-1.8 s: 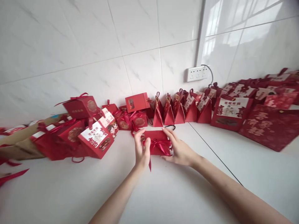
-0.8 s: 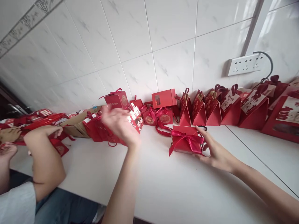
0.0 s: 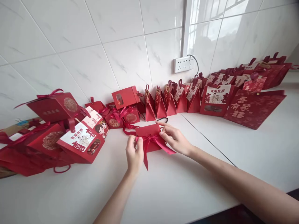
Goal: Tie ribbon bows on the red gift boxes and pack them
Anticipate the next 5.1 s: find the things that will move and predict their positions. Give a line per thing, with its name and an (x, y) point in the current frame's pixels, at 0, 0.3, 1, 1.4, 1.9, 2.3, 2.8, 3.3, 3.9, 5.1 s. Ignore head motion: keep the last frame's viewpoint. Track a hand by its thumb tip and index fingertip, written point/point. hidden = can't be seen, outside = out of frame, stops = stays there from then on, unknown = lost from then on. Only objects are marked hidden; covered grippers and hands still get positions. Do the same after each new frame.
red hexagonal gift box with ribbon bow: (150, 138) (151, 137) (152, 138) (153, 138) (153, 137) (153, 137) (153, 134) (156, 129) (157, 130) (151, 136)
left hand: (141, 136)/(138, 145) (140, 137)/(138, 145) (145, 137)/(139, 125) (145, 138)/(139, 131) (148, 141)/(147, 142) (156, 146)/(158, 145) (147, 139)/(147, 139) (140, 138)/(145, 131) (154, 147)/(142, 127) (147, 143)/(130, 125)
right hand: (159, 131)/(166, 140) (161, 127)/(162, 134) (159, 150)/(157, 122) (158, 151)/(157, 121) (157, 150)/(157, 121) (157, 149)/(157, 121) (157, 148)/(158, 119) (168, 119)/(155, 128) (171, 127)/(163, 116) (158, 149)/(162, 119)

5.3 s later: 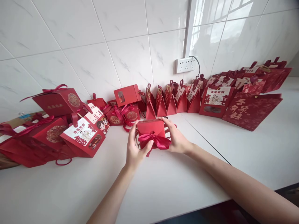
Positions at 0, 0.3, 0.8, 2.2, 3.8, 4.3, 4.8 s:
red hexagonal gift box with ribbon bow: (151, 134) (151, 134) (152, 132) (154, 130) (188, 160) outside hidden
left hand: (152, 139)/(138, 121) (150, 139)/(138, 125) (154, 143)/(153, 145) (131, 132)/(130, 135) unknown
right hand: (156, 146)/(160, 117) (156, 146)/(160, 117) (157, 145)/(162, 115) (157, 138)/(159, 116) (212, 207)/(204, 142) unknown

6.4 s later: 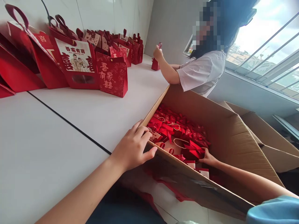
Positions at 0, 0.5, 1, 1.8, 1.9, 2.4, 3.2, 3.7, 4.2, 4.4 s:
left hand: (154, 145)/(151, 138) (155, 148)/(151, 139) (83, 166)/(82, 141) unknown

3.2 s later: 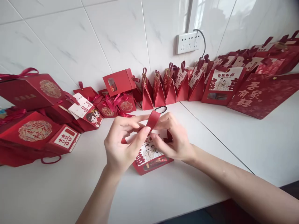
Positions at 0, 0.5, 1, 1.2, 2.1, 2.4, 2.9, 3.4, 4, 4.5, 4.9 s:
left hand: (148, 129)/(142, 125) (142, 128)/(146, 122) (138, 130)/(142, 125) (141, 135)/(140, 119) (144, 135)/(142, 113) (144, 134)/(143, 113) (143, 135)/(143, 114) (143, 132)/(134, 112) (147, 137)/(151, 128) (147, 135)/(151, 127) (147, 135)/(151, 127)

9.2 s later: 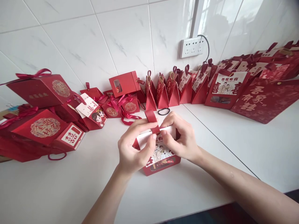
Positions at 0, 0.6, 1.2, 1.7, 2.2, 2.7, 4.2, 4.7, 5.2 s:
red triangular gift box with white card and window: (158, 152) (159, 152) (159, 151) (152, 138) (159, 107) (155, 117) (159, 109) (153, 123) (152, 123)
left hand: (154, 134)/(159, 125) (154, 133)/(158, 126) (153, 132)/(157, 125) (145, 128)/(135, 119) (138, 124)/(129, 116) (167, 145)/(149, 122) (136, 121)/(140, 116) unknown
right hand: (163, 130)/(163, 133) (162, 130)/(162, 134) (160, 130)/(162, 134) (157, 137)/(159, 109) (165, 112)/(161, 111) (166, 119)/(156, 123) (160, 122)/(163, 112) (157, 124)/(157, 119) (157, 125)/(156, 118)

